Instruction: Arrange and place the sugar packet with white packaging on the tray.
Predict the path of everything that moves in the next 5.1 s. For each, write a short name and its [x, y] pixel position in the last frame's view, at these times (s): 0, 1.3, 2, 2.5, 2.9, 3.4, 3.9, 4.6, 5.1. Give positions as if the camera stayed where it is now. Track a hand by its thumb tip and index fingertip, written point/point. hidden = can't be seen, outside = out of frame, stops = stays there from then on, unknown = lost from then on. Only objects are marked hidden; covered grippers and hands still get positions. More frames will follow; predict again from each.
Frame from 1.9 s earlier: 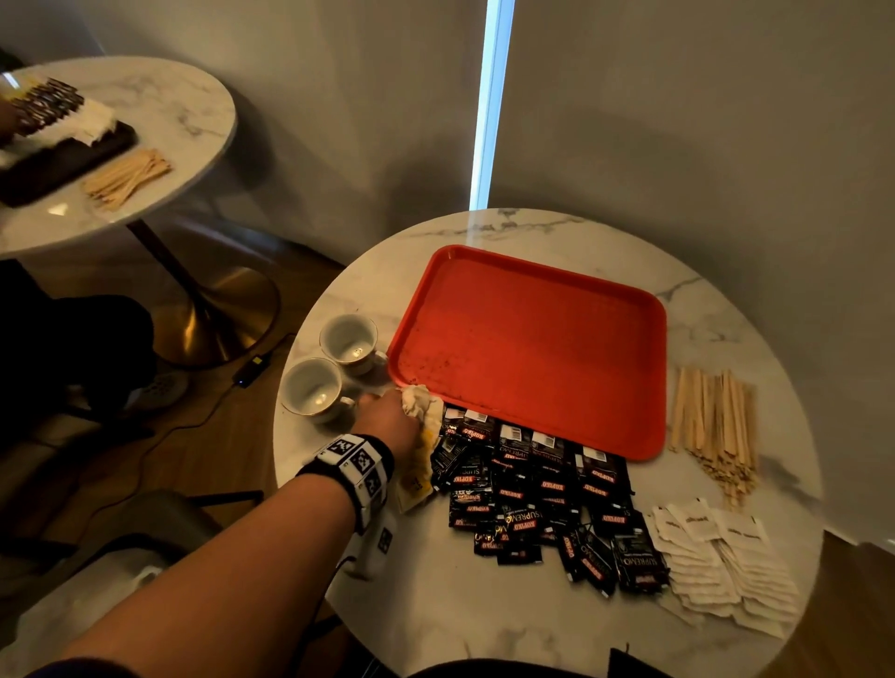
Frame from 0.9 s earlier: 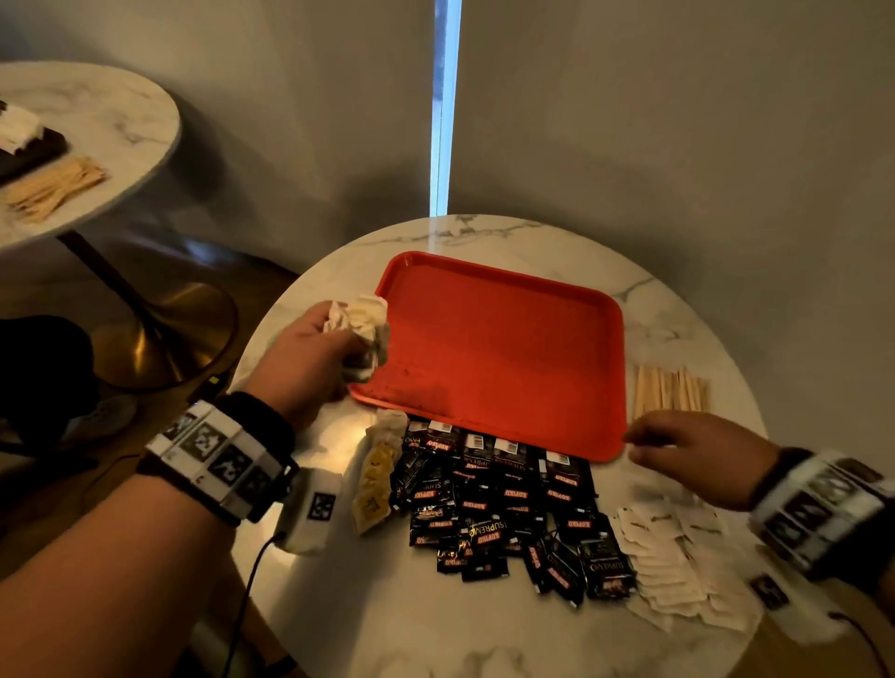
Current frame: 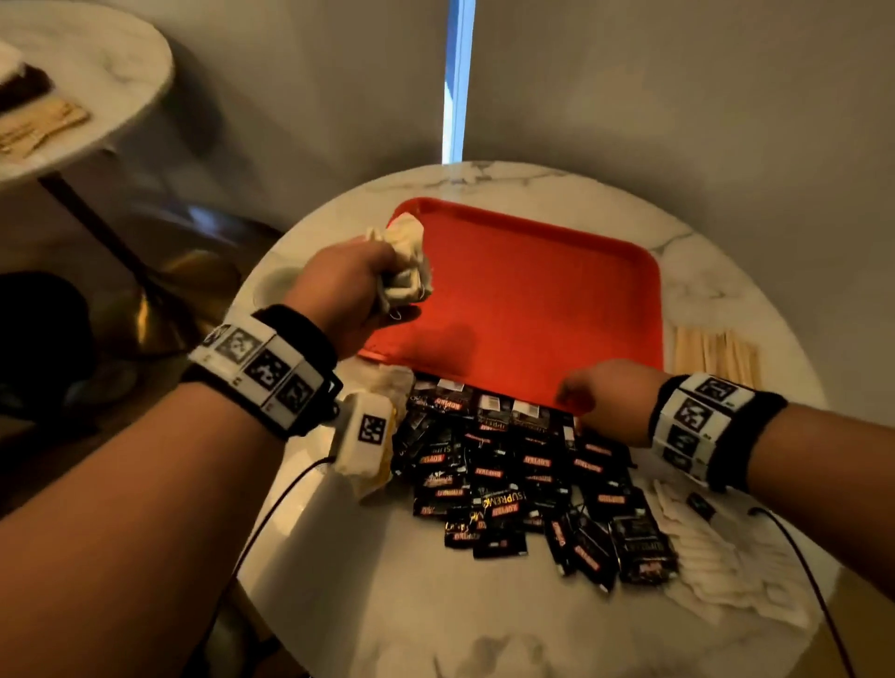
bunch of white sachets: [401, 261] [404, 269] [403, 271] [371, 252] [371, 250] [340, 238] [328, 234] stops
white sachet: hidden hidden hidden [363, 284] [412, 285] [449, 307] [479, 274] [419, 289] [381, 298]
left hand: [406, 264]/[414, 258] [418, 287]/[419, 261] [407, 280]/[419, 266] [386, 259]/[391, 233] [386, 265]/[378, 235] [358, 244]/[341, 222] [345, 238]/[327, 219] [339, 237]/[322, 216] [343, 239]/[330, 217]
right hand: [582, 414]/[555, 399] [596, 440]/[564, 437] [462, 293]/[465, 282] [406, 270]/[405, 248] [450, 260]/[446, 238] [480, 281]/[458, 285] [516, 238]/[489, 233] [400, 250]/[378, 240] [417, 267]/[396, 265]

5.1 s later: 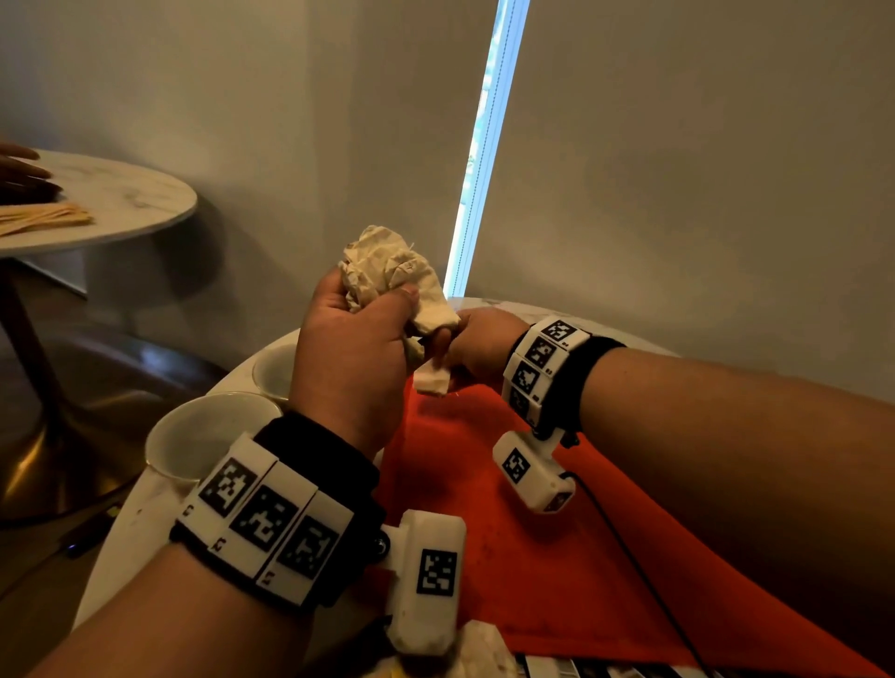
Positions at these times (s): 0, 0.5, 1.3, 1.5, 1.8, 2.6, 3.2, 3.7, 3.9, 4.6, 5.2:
bunch of white sachets: [390, 277] [396, 278] [417, 295] [415, 292] [413, 294] [376, 277] [380, 277] [404, 288] [416, 295] [407, 290] [385, 277]
white sachet: hidden hidden [457, 332] [463, 332] [467, 327] [428, 390] [425, 386] [432, 389] stops
white sachet: hidden hidden hidden hidden hidden hidden hidden [443, 321] [455, 327] [463, 318] [463, 356]
left hand: [409, 288]/[401, 258] [418, 288]/[409, 261] [437, 300]/[427, 275] [441, 300]/[430, 274] [429, 294]/[426, 277] [388, 273]/[382, 254] [388, 273]/[382, 253] [415, 290]/[410, 267] [425, 294]/[419, 269] [424, 292]/[418, 273] [399, 278]/[398, 268]
right hand: [454, 365]/[435, 357] [459, 359]/[447, 352] [468, 244]/[478, 273] [459, 318]/[457, 303] [467, 327]/[458, 298] [440, 380]/[432, 370] [422, 385]/[435, 383] [445, 336]/[446, 339] [469, 260]/[468, 288] [459, 307]/[453, 300] [464, 345]/[457, 336]

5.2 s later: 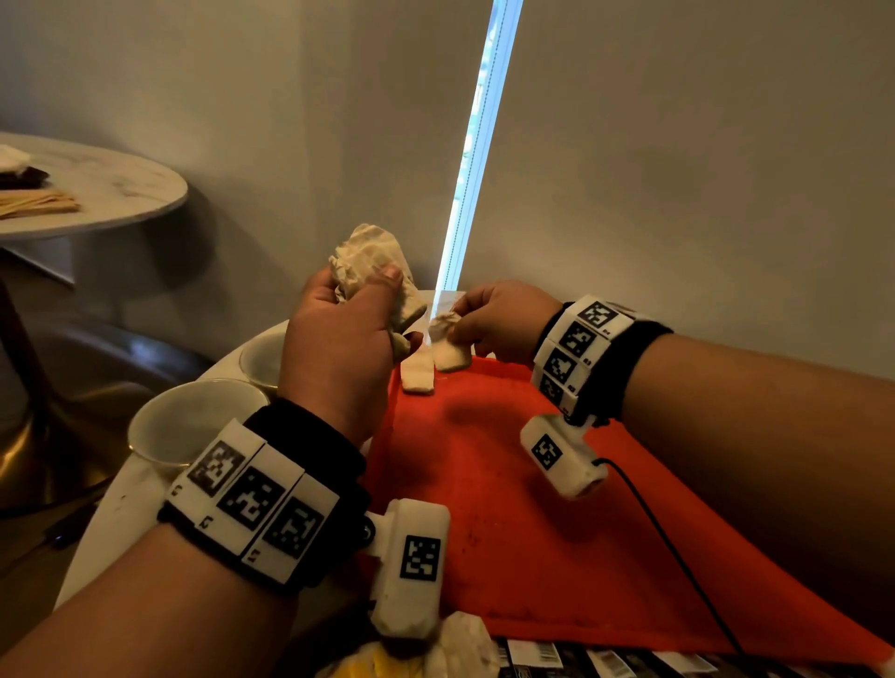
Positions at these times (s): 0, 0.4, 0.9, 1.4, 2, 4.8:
bunch of white sachets: [373, 266] [372, 264] [374, 265] [380, 269] [406, 285] hidden
white sachet: [450, 345] [410, 379] [400, 381] [414, 385] [414, 385] hidden
left hand: [388, 267]/[387, 257] [387, 264]/[386, 256] [388, 265]/[387, 255] [391, 267]/[385, 251] [427, 280]/[423, 268] unknown
right hand: [453, 337]/[447, 328] [424, 383]/[415, 367] [404, 392]/[399, 387] [437, 349]/[430, 347] [434, 313]/[433, 286] unknown

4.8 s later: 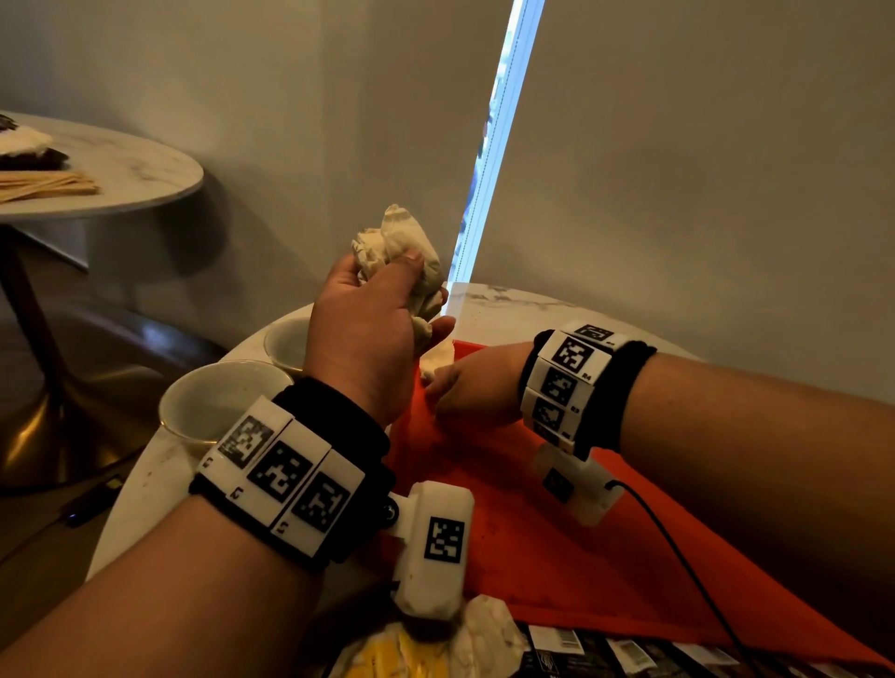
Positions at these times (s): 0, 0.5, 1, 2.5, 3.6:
bunch of white sachets: hidden [407, 256] [429, 277] [396, 264] [429, 276]
white sachet: hidden hidden [449, 258] [436, 372] [441, 379]

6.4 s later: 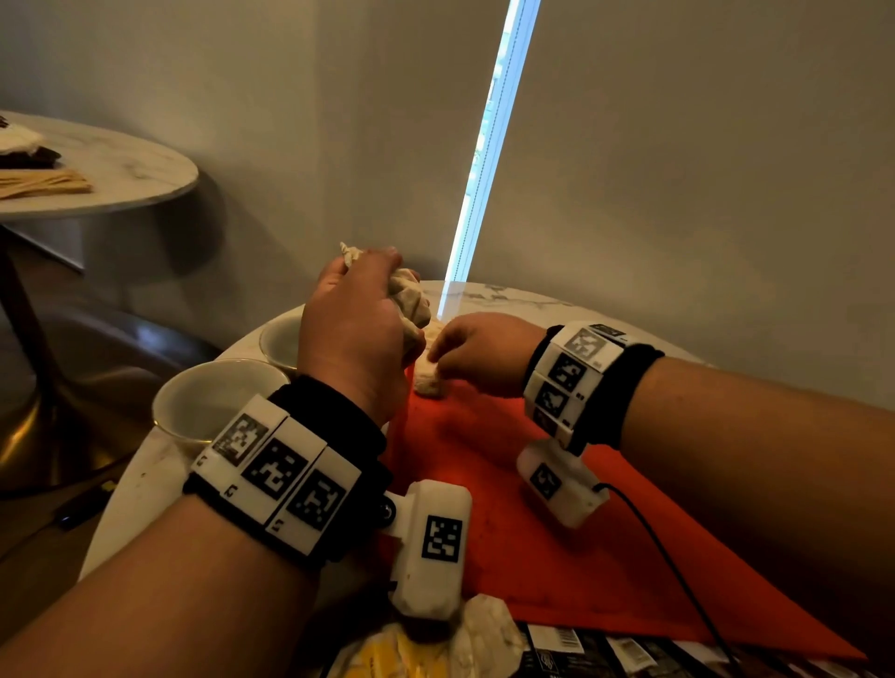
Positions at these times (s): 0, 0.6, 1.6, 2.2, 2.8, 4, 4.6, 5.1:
bunch of white sachets: [400, 289] [402, 290] [405, 274] [404, 274] [368, 271] [368, 266] [367, 266] [403, 291]
white sachet: hidden hidden [449, 312] [462, 297] [475, 325] [438, 382] [428, 380] [425, 383]
left hand: [409, 277]/[383, 245] [401, 248]/[396, 257] [436, 287]/[447, 291] [444, 290]/[438, 275] [400, 256]/[395, 258] [402, 255]/[398, 257] [403, 259]/[399, 258] [400, 276]/[404, 287]
right hand: [437, 367]/[427, 363] [435, 338]/[437, 333] [444, 317]/[447, 303] [465, 286]/[469, 284] [476, 331]/[482, 301] [458, 368]/[463, 374] [445, 373]/[451, 375] [433, 375]/[423, 389]

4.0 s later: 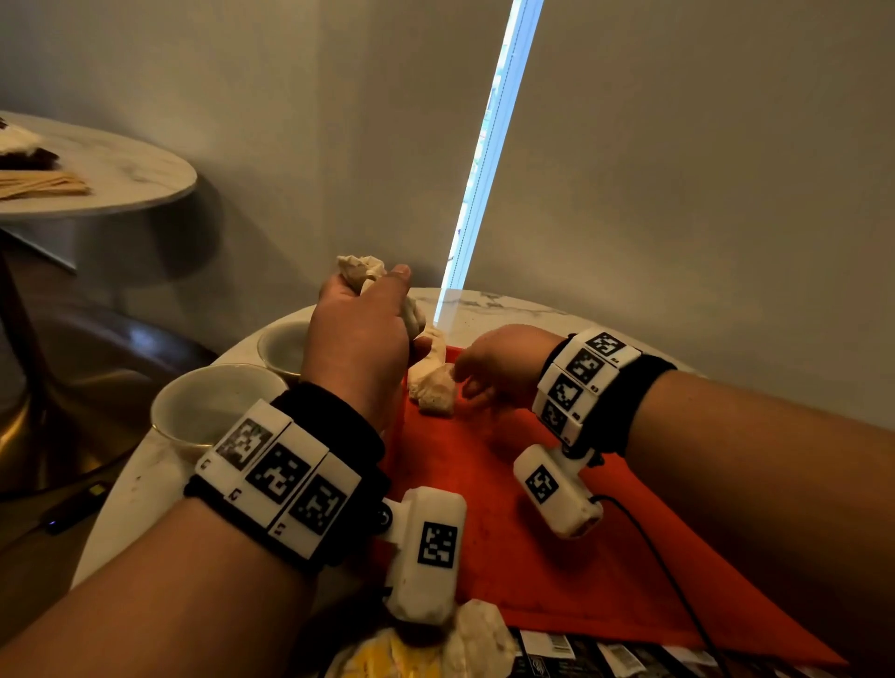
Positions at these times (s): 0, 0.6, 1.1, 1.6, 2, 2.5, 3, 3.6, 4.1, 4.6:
bunch of white sachets: [366, 274] [366, 274] [401, 299] [416, 286] [407, 283] [369, 267] [372, 267] [376, 267] [376, 265] [433, 301]
white sachet: hidden hidden hidden [446, 313] [452, 303] [471, 320] [423, 388] [414, 385] [417, 388] [435, 396]
left hand: [401, 264]/[396, 265] [401, 267]/[398, 267] [398, 284]/[402, 295] [437, 294]/[444, 286] [433, 296]/[440, 281] [381, 261]/[381, 252] [379, 257]/[381, 249] [386, 256]/[385, 249] [383, 260]/[382, 247] [431, 300]/[442, 283]
right hand: [453, 375]/[458, 381] [441, 380]/[446, 382] [429, 382]/[419, 395] [438, 296]/[444, 292] [452, 313]/[456, 298] [479, 320]/[480, 309] [440, 387]/[438, 380] [414, 393]/[403, 395] [434, 380]/[420, 380] [443, 272]/[451, 279]

